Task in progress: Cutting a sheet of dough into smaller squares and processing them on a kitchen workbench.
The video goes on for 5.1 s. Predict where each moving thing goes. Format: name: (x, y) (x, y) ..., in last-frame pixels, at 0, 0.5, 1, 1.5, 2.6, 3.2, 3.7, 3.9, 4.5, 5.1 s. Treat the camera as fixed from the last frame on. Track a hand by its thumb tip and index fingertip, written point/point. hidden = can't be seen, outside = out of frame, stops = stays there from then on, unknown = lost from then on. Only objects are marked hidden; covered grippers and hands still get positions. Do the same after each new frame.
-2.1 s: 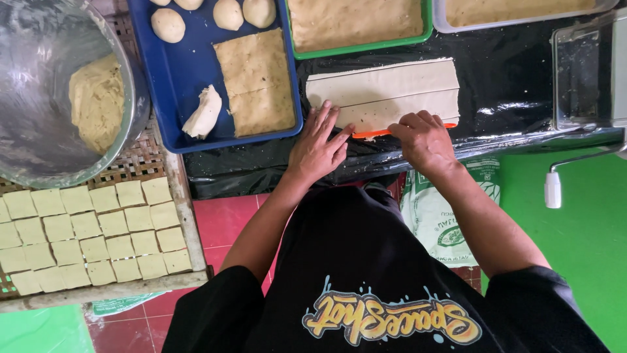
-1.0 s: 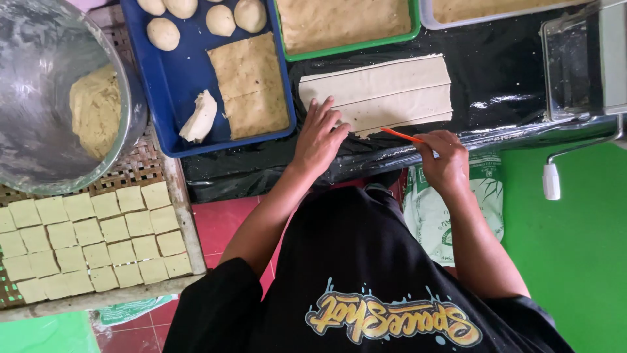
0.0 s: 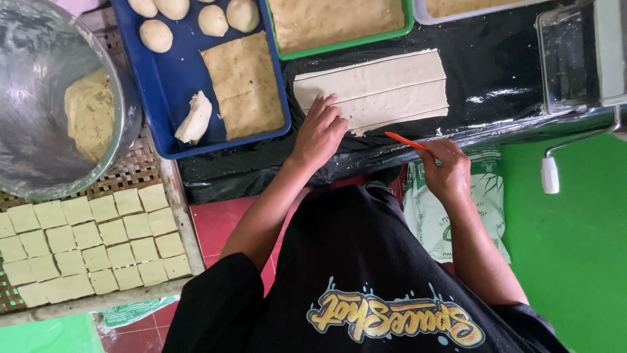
orange plastic spatula: (418, 146) (418, 146) (414, 144) (381, 133) (376, 127) (374, 124) (364, 109) (368, 104) (348, 95) (346, 92)
left hand: (349, 125)/(344, 123) (348, 128)/(345, 124) (349, 127)/(346, 124) (346, 139)/(347, 123) (352, 147)/(356, 122) (349, 140)/(349, 116) (329, 132)/(328, 115) stops
right hand: (418, 148)/(418, 144) (419, 148)/(418, 144) (413, 151)/(416, 145) (378, 144)/(383, 141) (374, 138)/(378, 135) (371, 136)/(377, 135) (362, 119)/(370, 123) (367, 117)/(377, 120) (348, 107)/(357, 111) (345, 104)/(356, 108)

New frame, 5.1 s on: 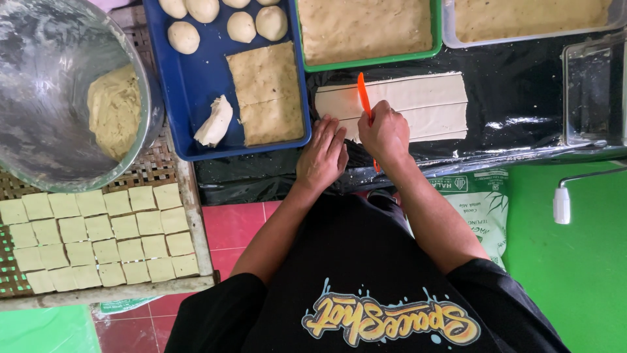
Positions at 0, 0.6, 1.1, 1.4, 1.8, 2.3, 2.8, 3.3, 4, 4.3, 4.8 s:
orange plastic spatula: (366, 106) (365, 106) (368, 142) (371, 161) (381, 156) (389, 113) (392, 107) (392, 110) (398, 158) (411, 153) (425, 111)
right hand: (365, 118)/(375, 123) (364, 117)/(372, 121) (369, 151)/(374, 156) (370, 170)/(378, 173) (375, 169)/(384, 171) (386, 124)/(396, 129) (391, 118)/(398, 123) (391, 121)/(399, 126) (394, 168)/(403, 172) (405, 164)/(413, 168) (424, 123)/(432, 127)

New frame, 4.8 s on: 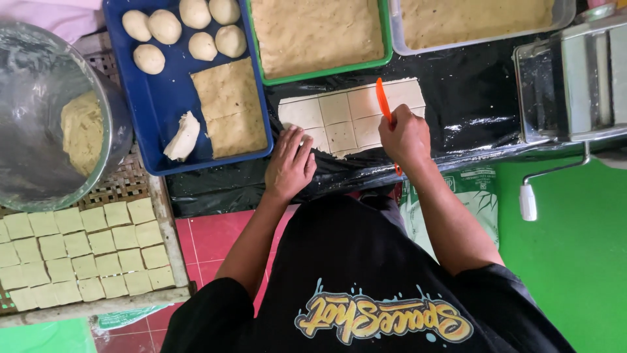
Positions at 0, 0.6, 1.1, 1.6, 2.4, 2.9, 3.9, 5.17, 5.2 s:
orange plastic spatula: (386, 111) (388, 107) (387, 112) (394, 152) (425, 111) (424, 104) (430, 156) (490, 84) (490, 84)
long thin dough strip: (370, 86) (370, 86) (370, 86) (370, 86) (370, 86) (370, 86) (370, 86) (388, 84) (387, 83)
right hand: (387, 122)/(394, 126) (390, 119)/(395, 123) (387, 122)/(395, 127) (390, 163)/(399, 167) (421, 123)/(431, 128) (420, 118)/(426, 121) (426, 167)/(433, 172) (429, 75)/(432, 75) (430, 74)/(432, 75)

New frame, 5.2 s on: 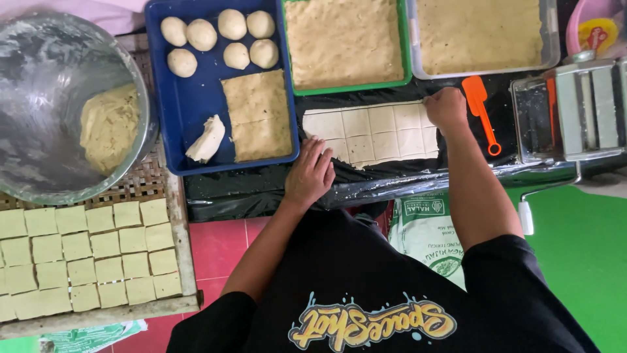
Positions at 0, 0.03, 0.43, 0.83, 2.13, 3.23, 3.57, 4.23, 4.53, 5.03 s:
long thin dough strip: (392, 104) (391, 104) (389, 102) (388, 103) (384, 102) (370, 102) (332, 99) (325, 132) stops
right hand: (426, 100)/(427, 101) (426, 100)/(427, 101) (423, 96)/(427, 96) (422, 99)/(422, 98) (413, 98)/(416, 96) (387, 94)/(390, 89) (351, 93)/(356, 91) (337, 128)/(336, 121) (337, 114)/(331, 110) (345, 106)/(337, 99)

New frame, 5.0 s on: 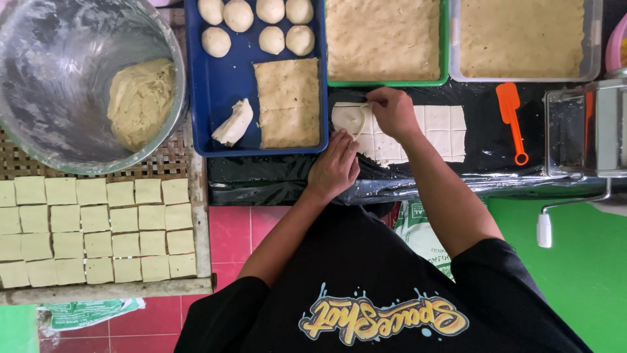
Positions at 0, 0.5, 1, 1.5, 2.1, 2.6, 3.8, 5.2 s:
short thin dough strip: (353, 104) (349, 105) (350, 105) (350, 105) (358, 126) (362, 140) hidden hidden
right hand: (373, 105)/(366, 97) (362, 108)/(358, 105) (367, 106)/(371, 105) (367, 105)/(368, 102) (365, 134)/(361, 125) (369, 140)/(362, 128) (451, 162)/(457, 158) (467, 133)/(468, 123)

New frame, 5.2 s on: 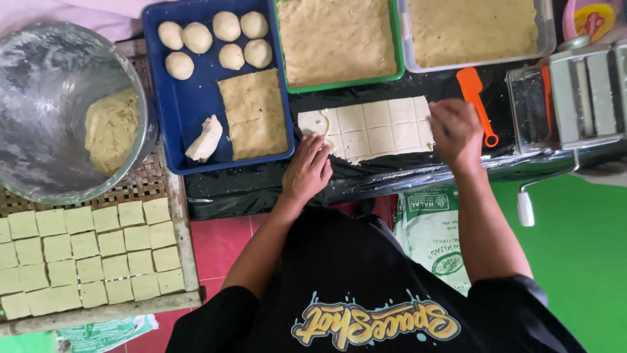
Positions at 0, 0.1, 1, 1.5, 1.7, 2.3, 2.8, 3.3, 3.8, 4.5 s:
wide dough edge offcut: (423, 120) (423, 120) (423, 120) (423, 120) (423, 120) (423, 120) (423, 120) (423, 120) (423, 128) (426, 137)
left hand: (329, 158)/(330, 145) (326, 157)/(327, 145) (383, 172)/(384, 168) (373, 170)/(373, 169) (373, 167)/(375, 166) (379, 172)/(379, 165) (345, 153)/(350, 151) (311, 153)/(316, 143) stops
right hand: (432, 116)/(431, 105) (423, 130)/(418, 116) (435, 137)/(396, 163) (433, 137)/(384, 165) (423, 140)/(386, 159) (423, 153)/(393, 164) (430, 125)/(417, 113) (410, 104)/(405, 94) (411, 106)/(407, 94) (409, 127)/(405, 117)

